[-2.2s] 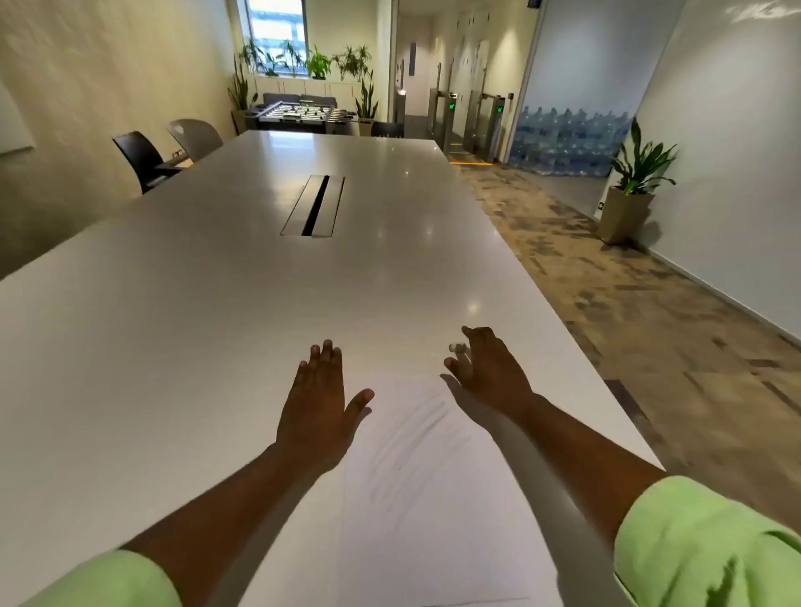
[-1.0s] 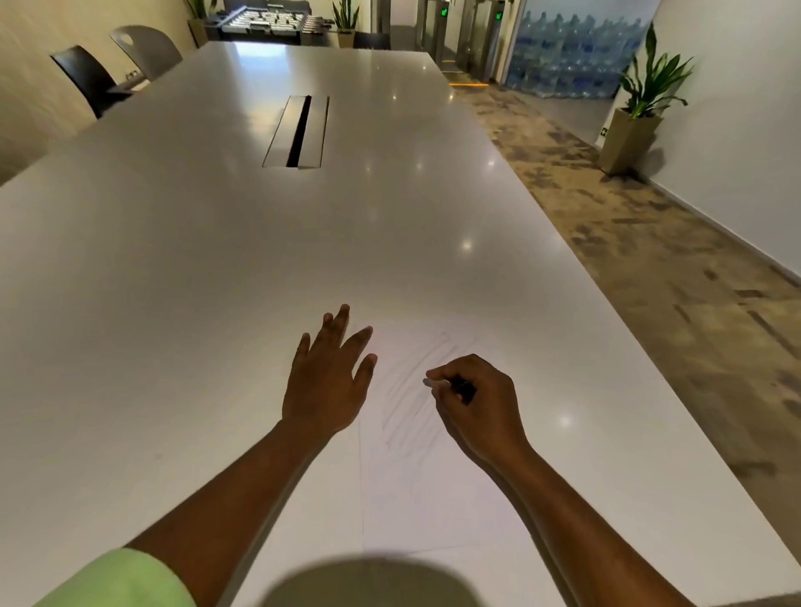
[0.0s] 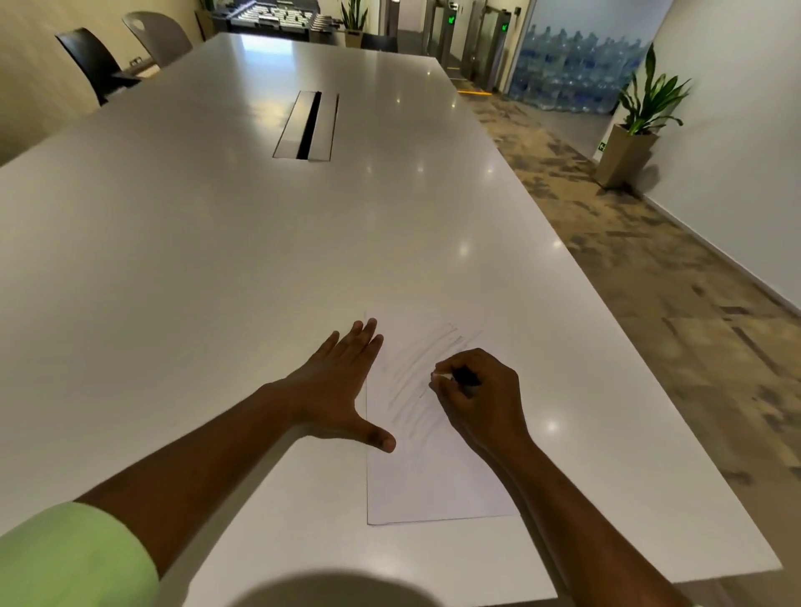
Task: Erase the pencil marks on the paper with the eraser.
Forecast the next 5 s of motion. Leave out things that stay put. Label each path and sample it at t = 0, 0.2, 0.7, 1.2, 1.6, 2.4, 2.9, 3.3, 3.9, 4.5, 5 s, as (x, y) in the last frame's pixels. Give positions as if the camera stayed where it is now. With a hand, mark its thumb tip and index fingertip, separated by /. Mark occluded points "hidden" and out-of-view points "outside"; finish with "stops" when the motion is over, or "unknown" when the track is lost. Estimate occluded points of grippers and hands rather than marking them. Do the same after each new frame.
small white eraser with dark sleeve: (444, 377) (433, 377) (444, 365) (414, 381) (443, 351) (435, 353) (403, 379) (420, 357) (390, 381) (437, 329) (379, 376)
right hand: (438, 379)/(440, 374) (430, 379)/(429, 368) (433, 374)/(433, 379) (416, 385)/(415, 388) (447, 354)/(448, 361) (440, 352)/(439, 361) (419, 369)/(418, 376) (436, 350)/(435, 358) (408, 376)/(406, 383) (431, 344)/(427, 350) (388, 385)/(387, 395)

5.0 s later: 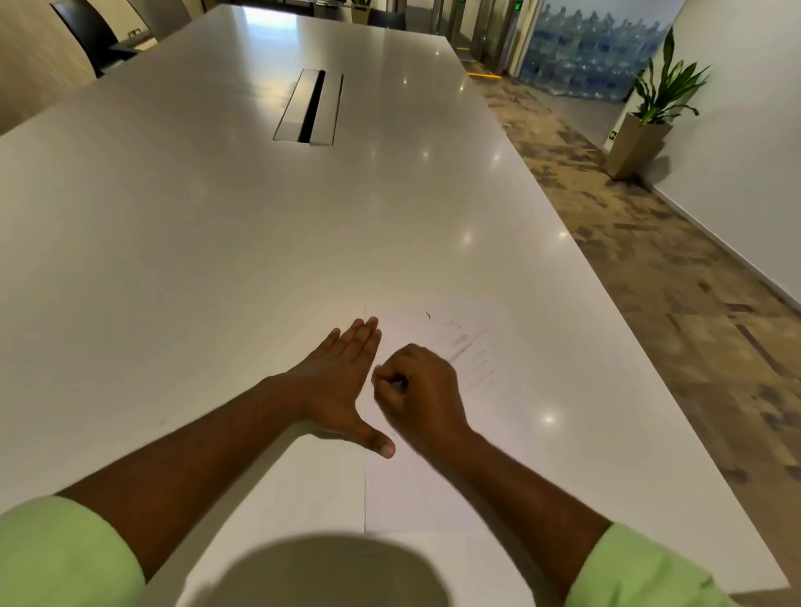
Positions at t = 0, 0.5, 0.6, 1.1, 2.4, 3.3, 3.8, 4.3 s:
small white eraser with dark sleeve: (379, 377) (436, 332) (452, 323) (422, 348) (482, 318) (464, 338) (420, 384) (418, 377)
right hand: (389, 386)/(388, 396) (452, 332)/(447, 339) (460, 327)/(455, 333) (433, 351)/(431, 359) (494, 320)/(486, 325) (455, 354)/(453, 364) (425, 389)/(428, 400) (437, 371)/(437, 380)

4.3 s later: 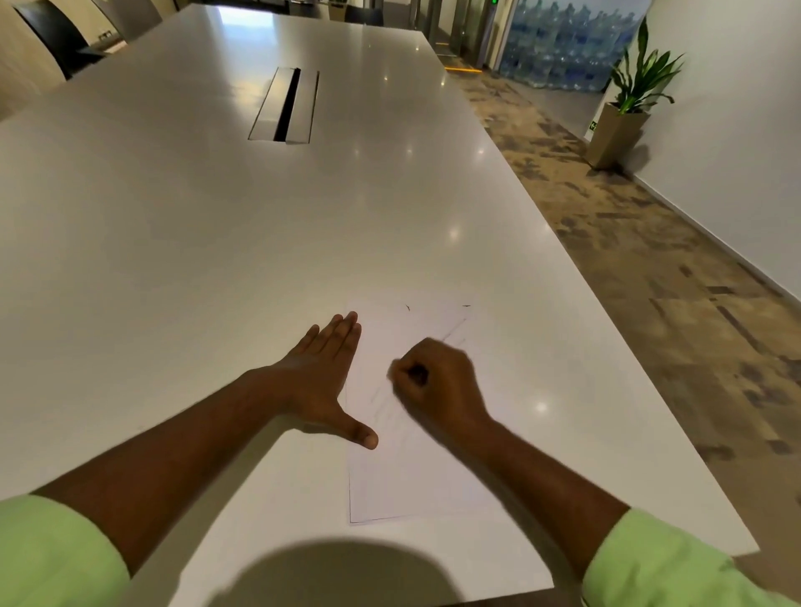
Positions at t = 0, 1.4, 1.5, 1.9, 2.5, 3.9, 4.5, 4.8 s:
small white eraser with dark sleeve: (397, 369) (447, 328) (420, 341) (416, 343) (379, 366) (378, 438) (432, 354) (397, 401)
left hand: (380, 442)/(356, 321) (378, 440)/(355, 321) (378, 440)/(355, 321) (378, 441)/(357, 321) (379, 462)/(361, 337) (372, 476)/(359, 340) stops
right hand: (416, 363)/(415, 371) (451, 331)/(446, 337) (426, 348)/(422, 353) (420, 343)/(418, 347) (381, 367)/(383, 371) (377, 440)/(379, 450) (439, 355)/(433, 364) (415, 390)/(412, 398)

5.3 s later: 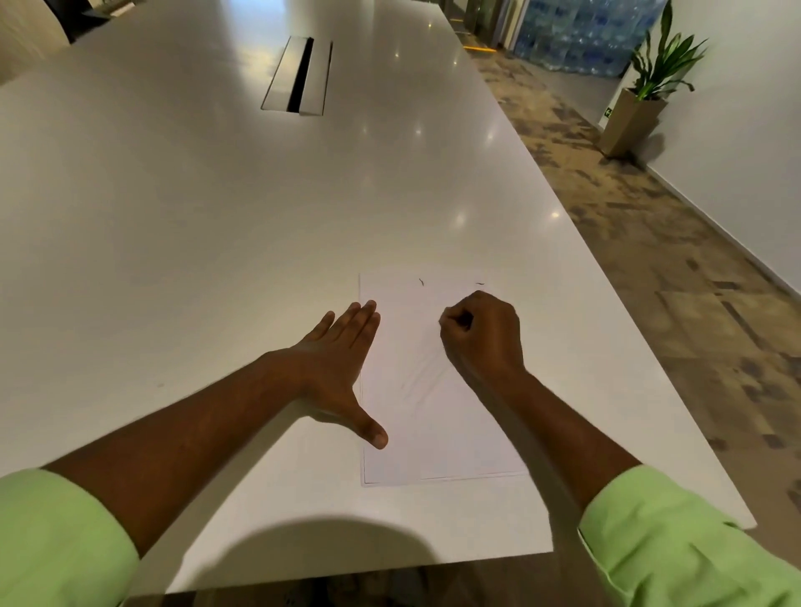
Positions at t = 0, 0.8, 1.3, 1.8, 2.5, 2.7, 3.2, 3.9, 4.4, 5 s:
small white eraser with dark sleeve: (447, 319) (470, 307) (456, 331) (391, 397) (450, 334) (402, 372) (462, 307) (398, 344) (435, 293) (433, 325)
right hand: (453, 322)/(449, 328) (479, 309)/(474, 315) (442, 350)/(443, 360) (399, 399)/(403, 415) (443, 349)/(443, 358) (416, 366)/(419, 379) (471, 310)/(467, 316) (414, 338)/(416, 349) (440, 299)/(436, 305) (432, 325)/(418, 328)

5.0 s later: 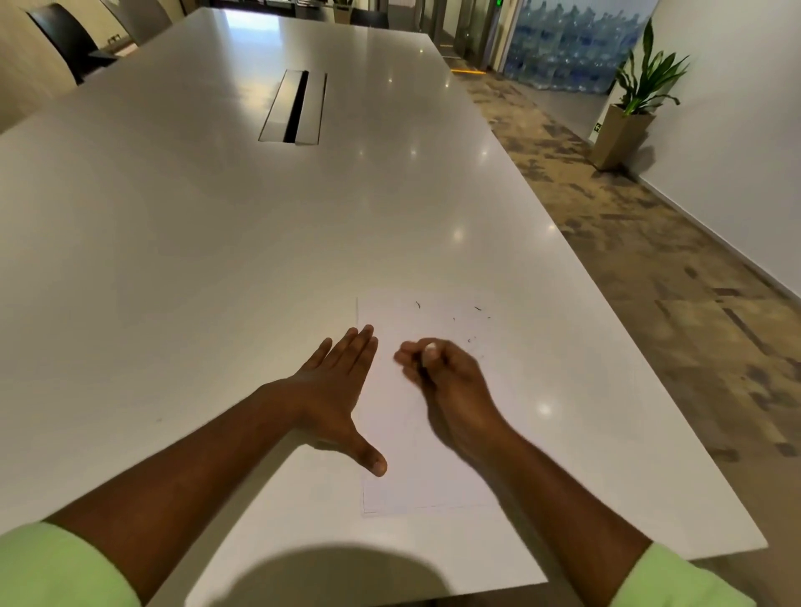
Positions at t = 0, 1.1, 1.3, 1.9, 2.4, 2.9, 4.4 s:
small white eraser with dark sleeve: (429, 349) (456, 290) (507, 281) (498, 284) (455, 324) (443, 362) (405, 434)
left hand: (386, 470)/(373, 336) (389, 469)/(373, 335) (388, 469)/(371, 335) (388, 467)/(371, 335) (388, 468)/(374, 335) (399, 456)/(385, 336) (417, 487)/(388, 348)
right hand: (428, 349)/(414, 353) (455, 295)/(456, 284) (473, 296)/(475, 276) (476, 301)/(472, 289) (456, 326)/(448, 322) (441, 360)/(431, 356) (397, 442)/(398, 446)

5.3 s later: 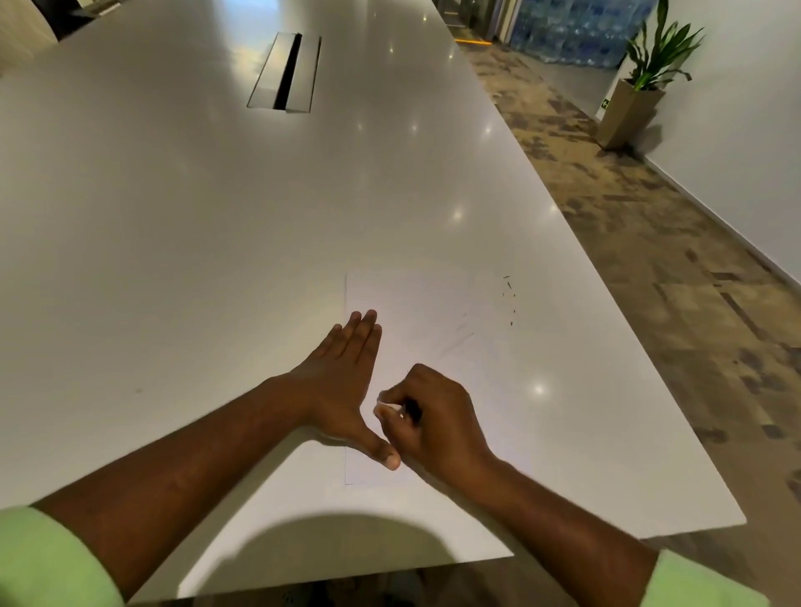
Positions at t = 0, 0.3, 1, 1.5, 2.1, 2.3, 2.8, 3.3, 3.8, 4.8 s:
small white eraser with dark sleeve: (390, 408) (446, 331) (434, 328) (471, 307) (450, 330) (433, 355) (440, 343) (465, 323) (469, 323) (460, 338)
right hand: (398, 397)/(398, 402) (443, 334)/(442, 340) (440, 321)/(441, 330) (471, 306)/(471, 314) (445, 336)/(447, 342) (431, 360)/(435, 367) (446, 337)/(449, 346) (464, 321)/(466, 329) (469, 321)/(471, 330) (448, 357)/(446, 366)

